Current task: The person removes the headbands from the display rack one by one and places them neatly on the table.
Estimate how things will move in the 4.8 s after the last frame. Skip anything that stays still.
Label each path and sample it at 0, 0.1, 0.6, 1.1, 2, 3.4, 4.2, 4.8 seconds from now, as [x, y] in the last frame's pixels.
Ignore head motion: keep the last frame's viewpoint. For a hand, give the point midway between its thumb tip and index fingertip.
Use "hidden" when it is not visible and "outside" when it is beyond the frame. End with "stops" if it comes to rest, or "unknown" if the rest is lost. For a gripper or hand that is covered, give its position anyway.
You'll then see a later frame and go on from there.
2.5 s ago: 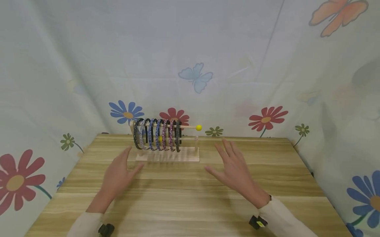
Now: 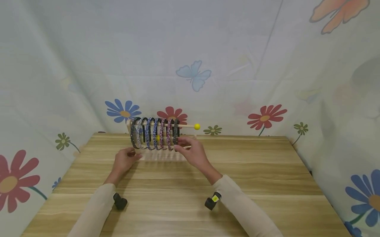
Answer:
black toothed headband: [176, 134] [176, 134] [176, 134] [179, 132] [185, 127] [196, 120] [211, 119] [232, 122]
right hand: [172, 141] [172, 141] [173, 142] [176, 140] [182, 135] [193, 127] [206, 125] [223, 125]

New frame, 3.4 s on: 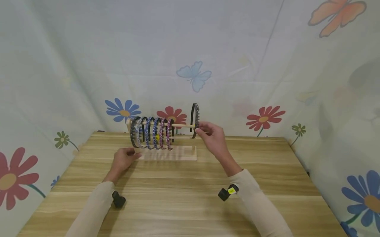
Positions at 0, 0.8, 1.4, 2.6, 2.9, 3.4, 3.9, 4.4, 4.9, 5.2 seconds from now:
black toothed headband: [195, 120] [210, 119] [231, 123] [268, 138] [272, 141] [275, 147] [278, 153] [279, 155] stops
right hand: [193, 127] [205, 125] [222, 125] [250, 133] [254, 136] [258, 142] [260, 146] [260, 149] stops

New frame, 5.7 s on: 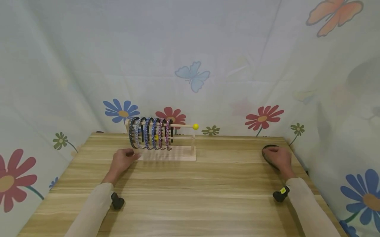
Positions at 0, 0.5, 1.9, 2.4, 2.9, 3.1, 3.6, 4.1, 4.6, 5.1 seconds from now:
pink rhinestone headband: [169, 134] [169, 134] [169, 134] [169, 134] [169, 134] [168, 134] [168, 134] [172, 133] [176, 128] [181, 124]
right hand: [260, 149] [255, 137] [190, 133] [174, 137] [166, 141] [164, 141] [164, 140] [168, 139] [172, 134] [177, 129]

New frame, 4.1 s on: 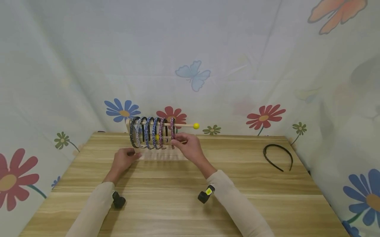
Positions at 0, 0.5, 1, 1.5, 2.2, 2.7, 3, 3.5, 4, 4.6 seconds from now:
pink rhinestone headband: [173, 132] [177, 128] [182, 124] [188, 120] [198, 120] [211, 121] [220, 123] [233, 130] [241, 138] [246, 146]
right hand: [169, 138] [173, 134] [177, 129] [183, 126] [190, 125] [200, 125] [207, 126] [217, 129] [223, 134] [228, 139]

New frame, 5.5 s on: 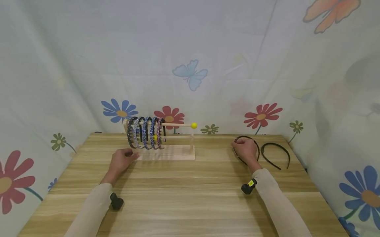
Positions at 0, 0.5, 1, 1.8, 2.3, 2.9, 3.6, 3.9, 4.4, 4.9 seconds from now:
right hand: [228, 143] [229, 143] [229, 143] [231, 138] [224, 133] [207, 133] [178, 139] [167, 140] [159, 141] [156, 140]

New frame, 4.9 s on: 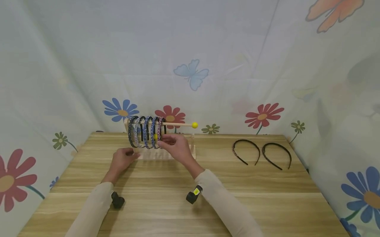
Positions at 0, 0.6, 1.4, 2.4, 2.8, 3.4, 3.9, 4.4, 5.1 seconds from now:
purple-pink rhinestone headband: [161, 132] [162, 132] [170, 127] [176, 121] [183, 119] [193, 118] [201, 120] [208, 126] [213, 135]
right hand: [157, 139] [157, 140] [165, 135] [170, 130] [176, 127] [186, 125] [191, 123] [195, 126] [198, 132]

